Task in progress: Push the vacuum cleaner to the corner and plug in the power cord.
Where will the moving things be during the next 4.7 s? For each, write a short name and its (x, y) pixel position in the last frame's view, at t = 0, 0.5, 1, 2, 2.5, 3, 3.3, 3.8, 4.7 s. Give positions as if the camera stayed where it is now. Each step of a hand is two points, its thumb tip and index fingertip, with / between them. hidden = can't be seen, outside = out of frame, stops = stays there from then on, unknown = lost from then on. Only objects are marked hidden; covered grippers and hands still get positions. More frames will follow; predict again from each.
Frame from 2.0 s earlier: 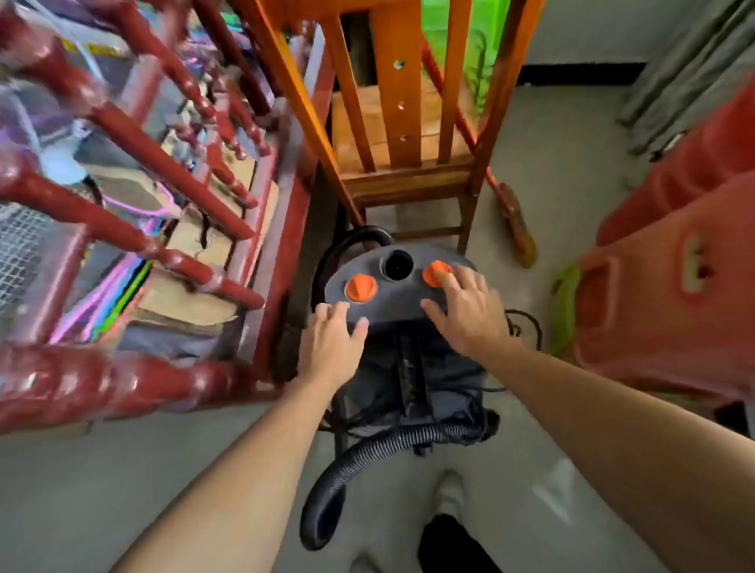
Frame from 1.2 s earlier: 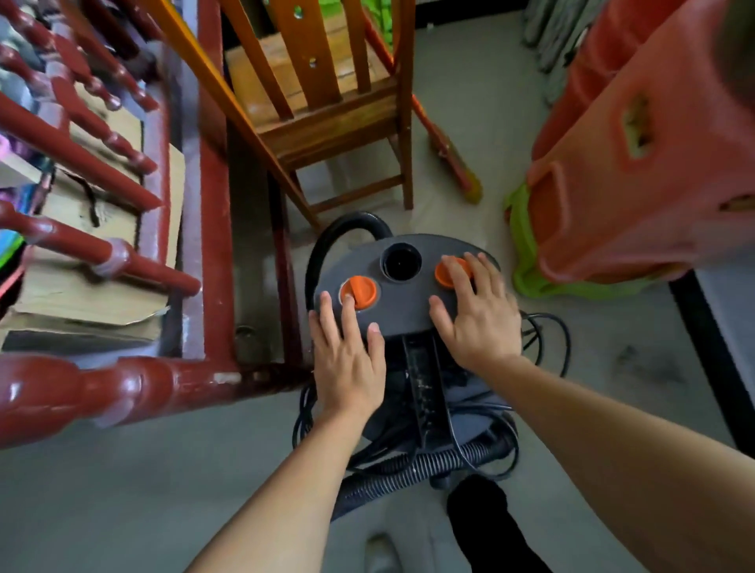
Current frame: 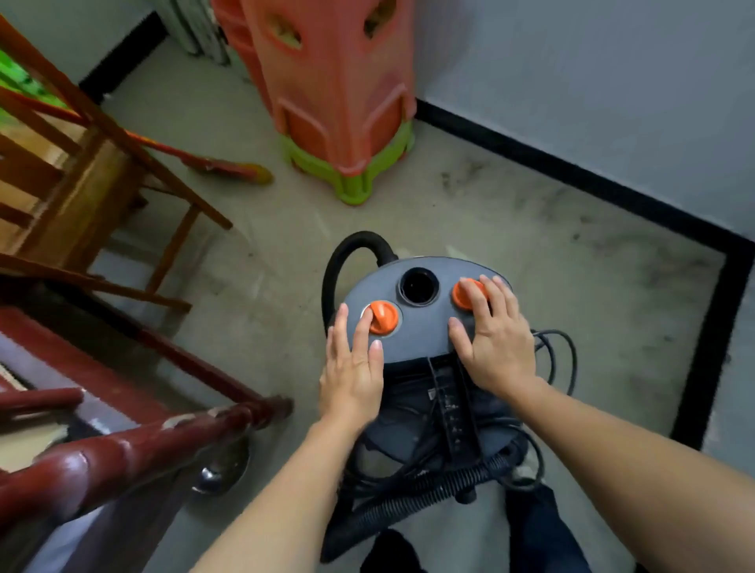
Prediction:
grey canister vacuum cleaner with orange knobs: (427, 372) (437, 419) (417, 510) (397, 567) (396, 563) (394, 557) (371, 559) stops
black power cord with plug: (472, 425) outside outside outside outside outside outside hidden hidden
ribbed vacuum hose with black and orange nozzle: (401, 502) outside outside outside outside stops
left hand: (375, 340)/(367, 306) (404, 447)/(409, 407) outside outside outside outside outside unknown
right hand: (452, 319)/(464, 284) (494, 460)/(522, 420) outside outside outside outside outside unknown

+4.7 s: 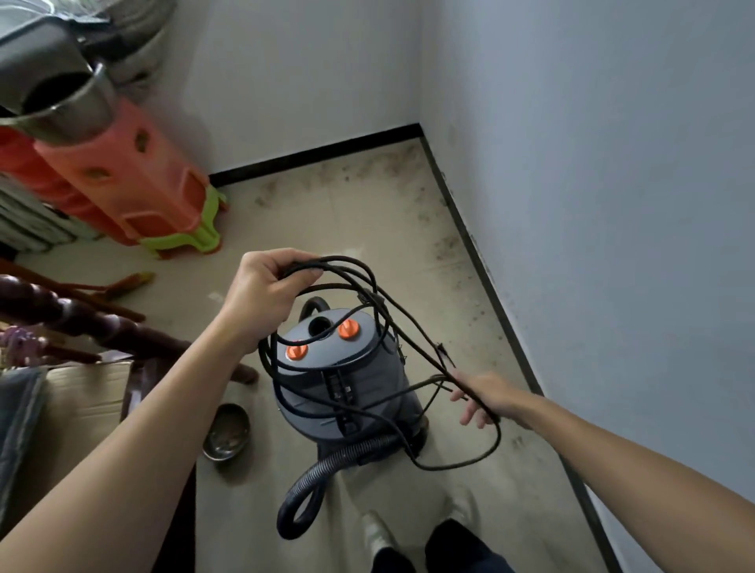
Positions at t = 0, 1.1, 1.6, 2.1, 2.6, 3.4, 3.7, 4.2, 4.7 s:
black power cord with plug: (366, 348) (413, 321) (437, 303) (426, 223) (342, 164) (313, 151) (278, 140) (329, 138) (369, 173)
left hand: (315, 267)/(323, 264) (368, 338)/(361, 300) (333, 262)/(324, 293) (274, 67)/(298, 79) (217, 111)/(217, 105) (272, 141)/(274, 149) (262, 117)/(259, 119) (285, 47)/(279, 62) (337, 82)/(323, 90)
right hand: (450, 372)/(456, 405) (453, 93)/(447, 98) (460, 174)/(454, 203) (385, 254)/(389, 221) (399, 154)/(418, 173) (380, 81)/(388, 95) (336, 57)/(335, 67) (372, 71)/(377, 77) (428, 95)/(428, 98)

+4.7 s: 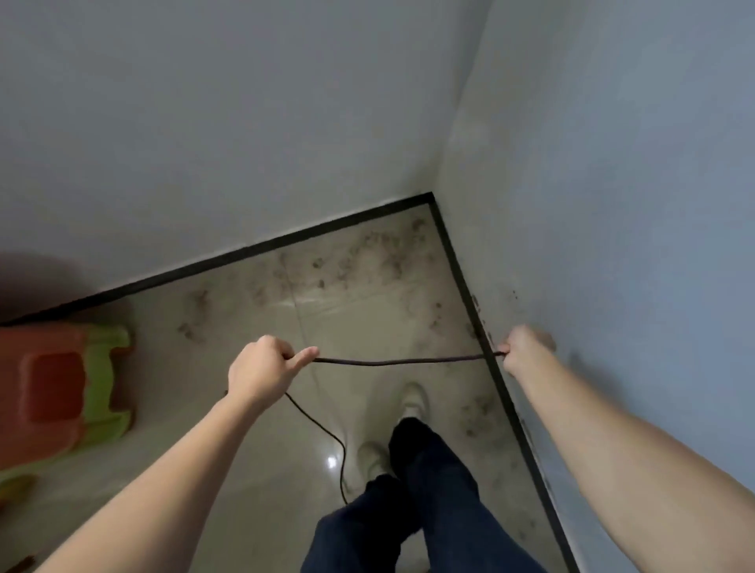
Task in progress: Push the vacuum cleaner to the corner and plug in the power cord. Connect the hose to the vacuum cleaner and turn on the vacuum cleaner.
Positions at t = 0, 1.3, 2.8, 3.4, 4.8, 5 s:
black power cord with plug: (372, 363) (405, 355) (330, 482) stops
left hand: (316, 344)/(286, 376) (394, 313)/(391, 316) outside outside outside outside
right hand: (514, 342)/(508, 334) (507, 299)/(499, 296) (235, 571)/(236, 545) outside outside outside

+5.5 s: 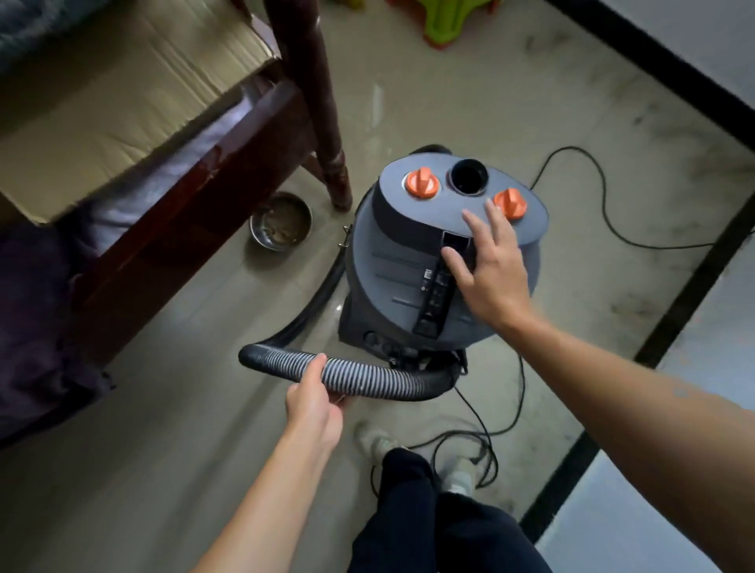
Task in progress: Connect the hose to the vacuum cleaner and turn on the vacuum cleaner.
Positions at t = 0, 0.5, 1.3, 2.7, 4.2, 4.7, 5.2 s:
ribbed vacuum hose with black and orange nozzle: (348, 378) (376, 449) (501, 180) (419, 195) (405, 191) (409, 188) (418, 190)
left hand: (329, 356)/(324, 366) (334, 405)/(330, 417) outside (423, 156)/(408, 105) (427, 175)/(408, 174) (471, 155)/(451, 159) (514, 185)/(504, 190)
right hand: (448, 251)/(467, 214) (509, 367)/(475, 389) outside (553, 81)/(541, 97) (576, 71)/(558, 90) (586, 65)/(576, 81) (601, 67)/(584, 84)

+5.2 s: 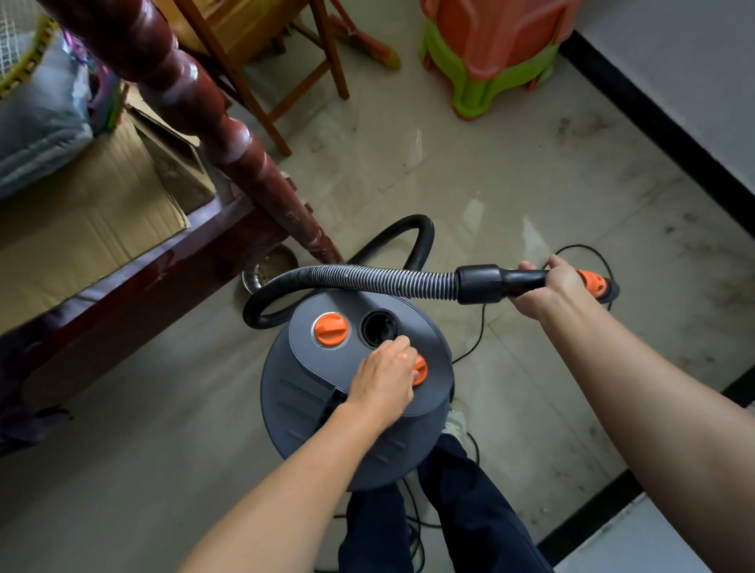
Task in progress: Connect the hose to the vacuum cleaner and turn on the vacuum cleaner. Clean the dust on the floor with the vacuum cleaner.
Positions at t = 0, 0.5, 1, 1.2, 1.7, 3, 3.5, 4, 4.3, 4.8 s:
ribbed vacuum hose with black and orange nozzle: (389, 282) (394, 284) (392, 286) (390, 289) (419, 288) (662, 127) (595, 118) (553, 169) (516, 182) (536, 183)
left hand: (415, 363)/(408, 362) (352, 331)/(339, 317) (329, 328)/(317, 327) (330, 326)/(319, 325) (378, 296)/(360, 258) (573, 106)/(580, 89) (530, 114)/(533, 105) (505, 168)/(506, 164) (474, 179)/(473, 172) (493, 183)/(494, 176)
right hand: (541, 251)/(523, 263) (551, 257)/(534, 273) (549, 275)/(527, 282) (552, 284)/(529, 294) (571, 256)/(561, 268) outside (667, 82)/(677, 78) (588, 119)/(596, 115) (543, 136)/(545, 134) (578, 138)/(581, 137)

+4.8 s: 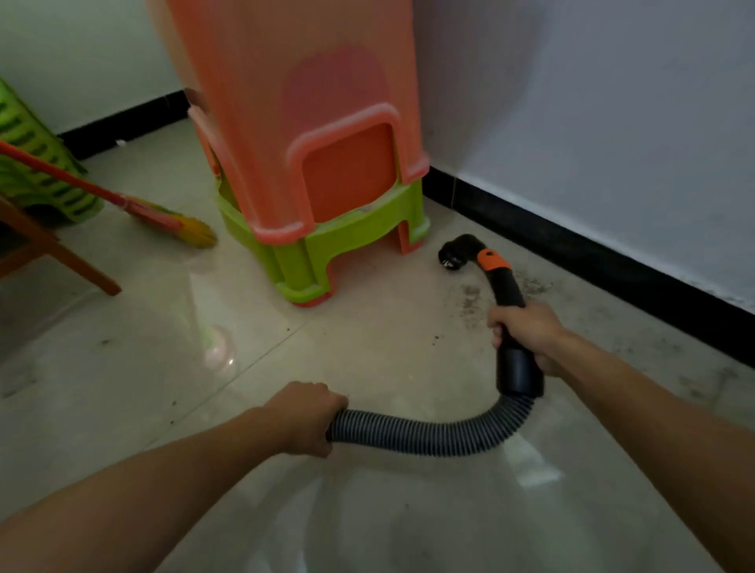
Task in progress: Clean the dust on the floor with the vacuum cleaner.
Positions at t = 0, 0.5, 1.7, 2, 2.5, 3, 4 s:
ribbed vacuum hose with black and orange nozzle: (425, 437) (444, 404) (434, 426) (448, 407) (467, 416) (468, 429) (495, 482)
left hand: (327, 443)/(336, 420) (355, 404)/(364, 382) (338, 421)/(351, 395) (359, 413)/(368, 388) (372, 418)/(384, 393) (365, 418)/(381, 390) (364, 472)/(377, 442)
right hand: (488, 327)/(494, 325) (531, 319)/(537, 316) (472, 325)/(473, 319) (525, 314)/(531, 308) (555, 323)/(562, 315) (555, 356)/(560, 350) (539, 364)/(535, 356)

